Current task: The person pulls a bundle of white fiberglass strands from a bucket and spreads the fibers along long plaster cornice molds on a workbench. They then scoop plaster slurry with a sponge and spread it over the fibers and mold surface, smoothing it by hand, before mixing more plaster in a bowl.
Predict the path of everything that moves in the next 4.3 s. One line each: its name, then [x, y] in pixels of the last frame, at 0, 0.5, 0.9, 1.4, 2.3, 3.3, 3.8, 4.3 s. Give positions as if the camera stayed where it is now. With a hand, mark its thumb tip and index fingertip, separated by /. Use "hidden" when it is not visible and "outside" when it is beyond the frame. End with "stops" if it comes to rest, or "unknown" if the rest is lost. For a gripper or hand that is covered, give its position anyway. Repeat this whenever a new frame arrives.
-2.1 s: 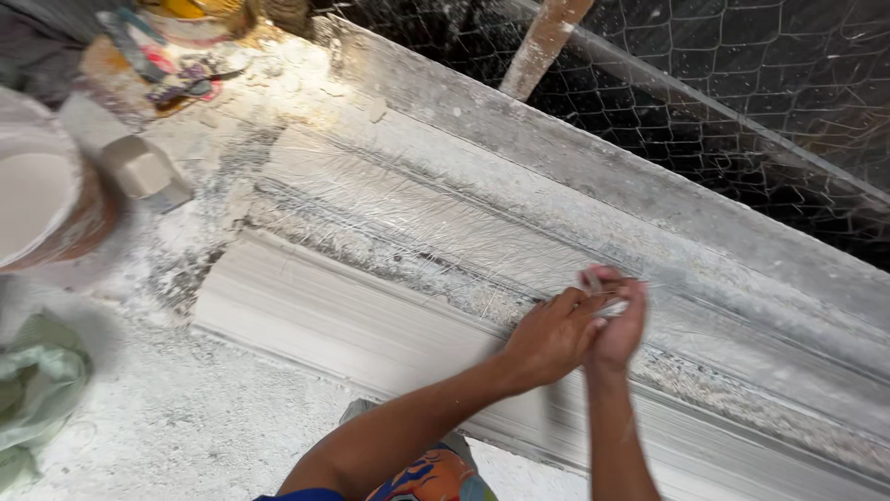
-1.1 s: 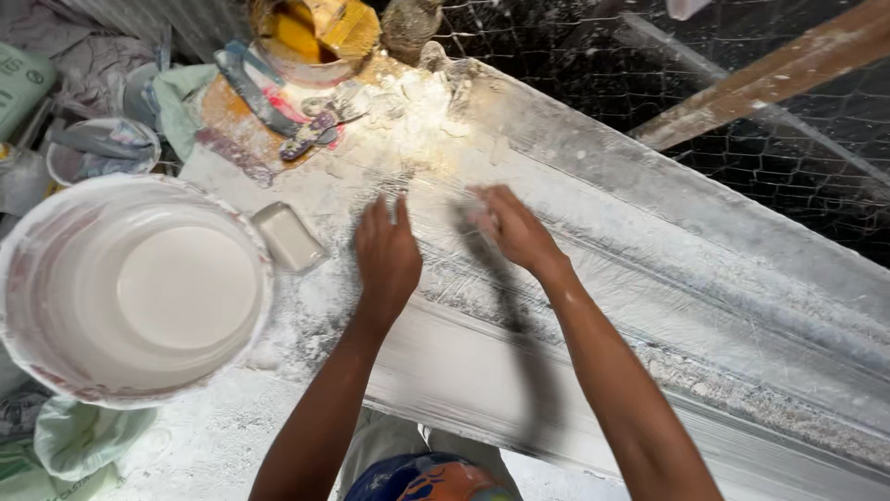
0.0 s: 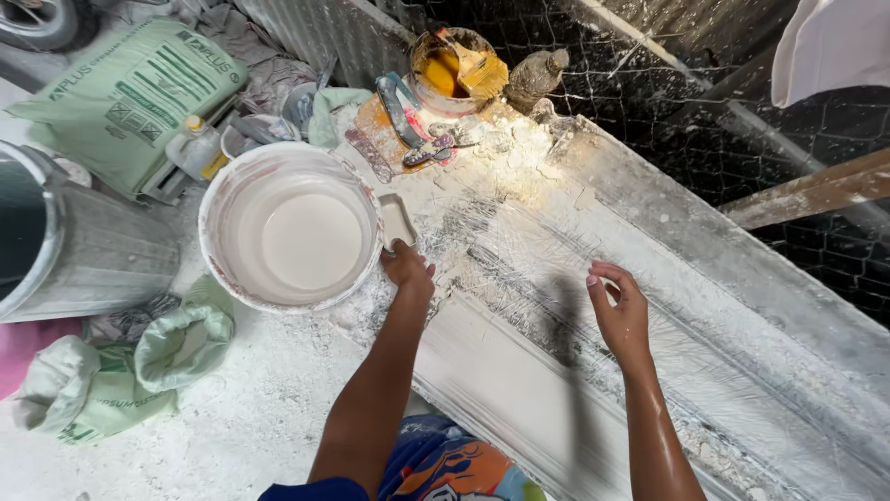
small rectangular plastic scoop: [396, 223] [452, 204] [428, 197] [399, 199] [309, 238] [322, 204] [412, 188] [513, 217]
left hand: [395, 238]/[386, 245] [421, 220]/[421, 203] [386, 213]/[405, 203] [363, 216]/[373, 196] [309, 258]/[308, 221] [296, 218]/[298, 208] [366, 198]/[377, 181] [484, 212]/[488, 204]
right hand: [591, 278]/[592, 270] [581, 292]/[575, 285] [489, 252]/[501, 217] [531, 230]/[531, 220] [473, 270]/[472, 250] [529, 281]/[522, 270] [578, 323]/[569, 311] [647, 410]/[641, 396]

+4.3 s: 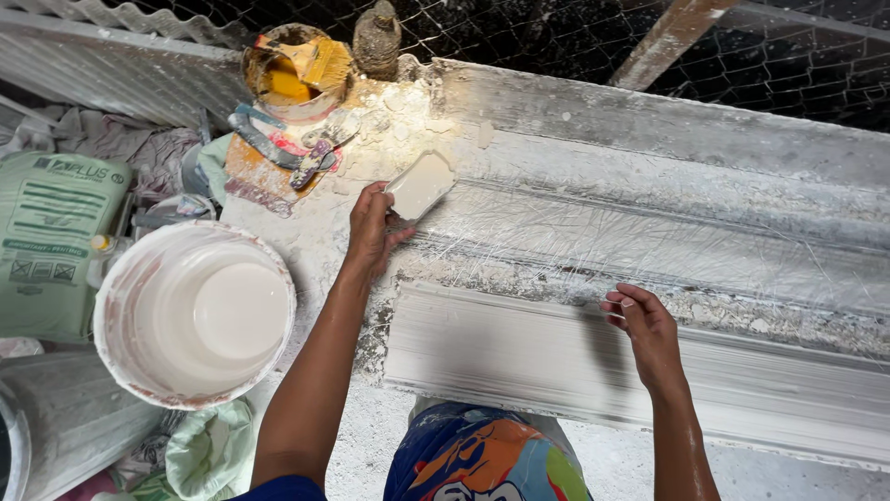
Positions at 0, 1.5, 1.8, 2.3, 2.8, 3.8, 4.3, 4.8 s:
small rectangular plastic scoop: [419, 186] [482, 200] [557, 206] [728, 230] outside outside outside outside
left hand: [389, 195]/[393, 184] [467, 201]/[461, 181] [540, 205]/[534, 183] [708, 227]/[698, 203] outside outside outside outside
right hand: [627, 300]/[618, 289] [672, 334]/[662, 321] [733, 357]/[722, 342] outside outside outside outside outside

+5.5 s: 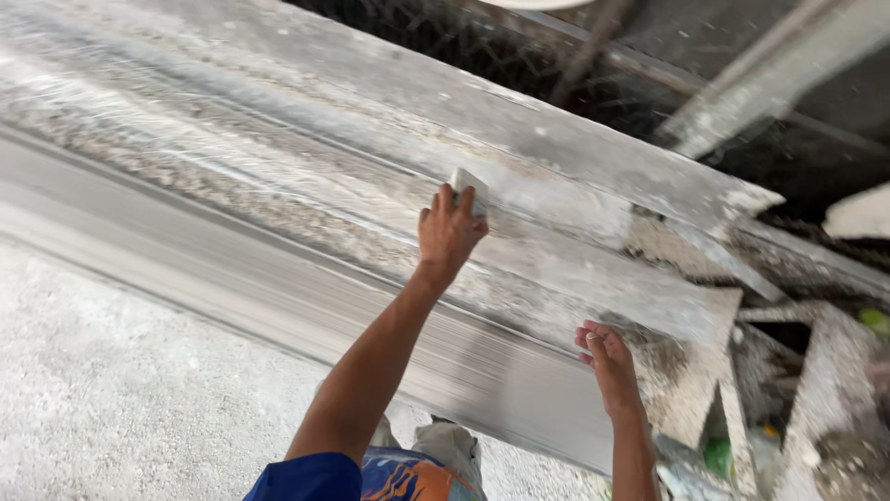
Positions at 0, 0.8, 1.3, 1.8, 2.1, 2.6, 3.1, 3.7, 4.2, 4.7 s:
small rectangular plastic scoop: [469, 193] outside outside outside outside outside outside stops
left hand: [480, 219]/[469, 184] [34, 123]/[15, 101] outside outside outside outside outside outside outside outside
right hand: [591, 336]/[585, 325] [220, 173]/[224, 169] [43, 73]/[48, 70] outside outside outside outside outside outside outside

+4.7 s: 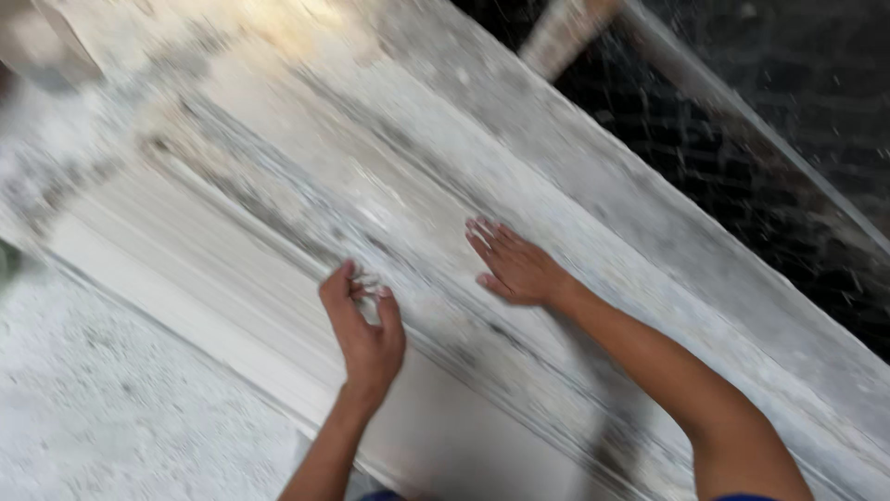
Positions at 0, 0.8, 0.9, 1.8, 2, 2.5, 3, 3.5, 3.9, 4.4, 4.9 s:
left hand: [381, 290]/[348, 262] outside outside outside outside outside outside outside outside outside outside
right hand: [477, 276]/[471, 231] [748, 458]/[731, 416] [787, 488]/[768, 445] outside outside outside outside outside outside outside/[803, 491] [690, 448]/[690, 400]

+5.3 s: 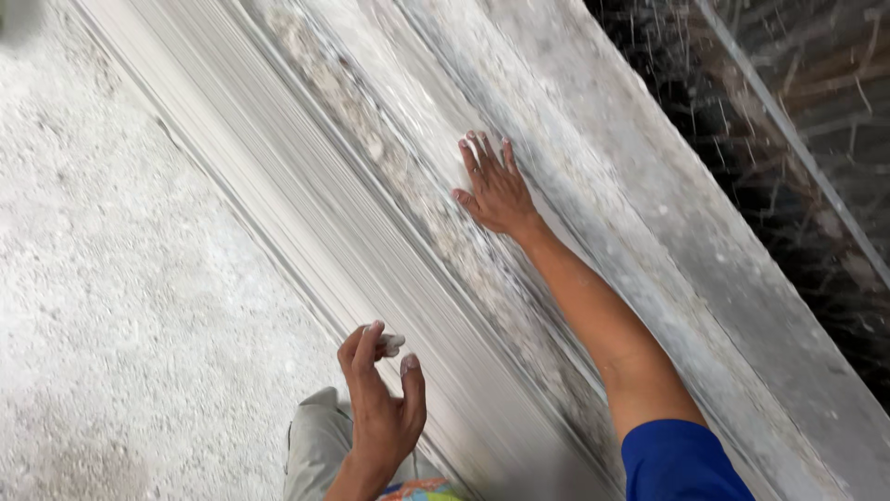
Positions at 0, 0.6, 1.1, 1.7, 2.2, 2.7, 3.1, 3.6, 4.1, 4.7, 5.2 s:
left hand: [409, 357]/[377, 323] [182, 105]/[136, 50] outside outside outside outside outside outside outside/[361, 3] [467, 151]/[500, 178] [580, 297]/[608, 323]
right hand: [452, 192]/[462, 141] [328, 19]/outside outside outside outside outside outside outside [329, 28]/[373, 46] [458, 200]/[495, 207] [553, 360]/[584, 368]

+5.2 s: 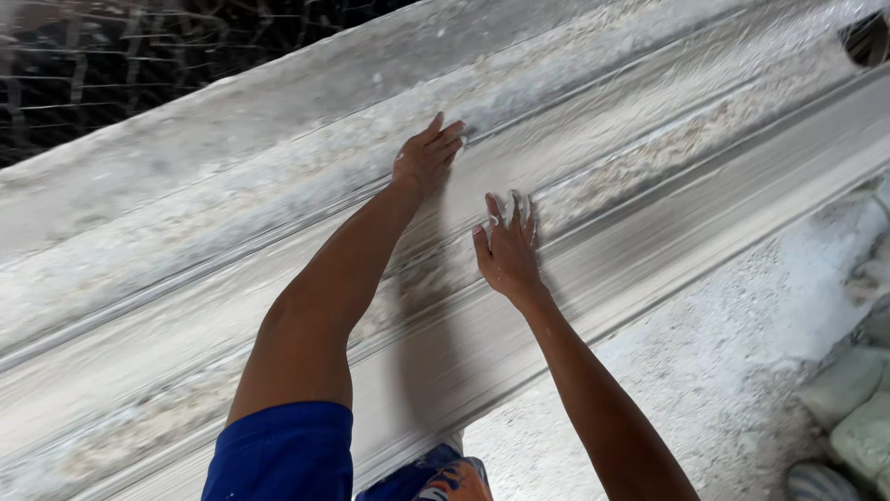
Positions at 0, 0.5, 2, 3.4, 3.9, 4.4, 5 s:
left hand: [426, 175]/[458, 152] [572, 107]/[603, 85] [745, 19]/outside [829, 43]/[800, 13] [793, 28]/[789, 26] [772, 32]/[758, 35] [826, 58]/[804, 47]
right hand: [477, 231]/[492, 199] [634, 148]/[643, 125] [807, 25]/[811, 2] [783, 11]/[763, 25] [826, 5]/[797, 26] [780, 42]/[766, 23] [798, 24]/[787, 5]

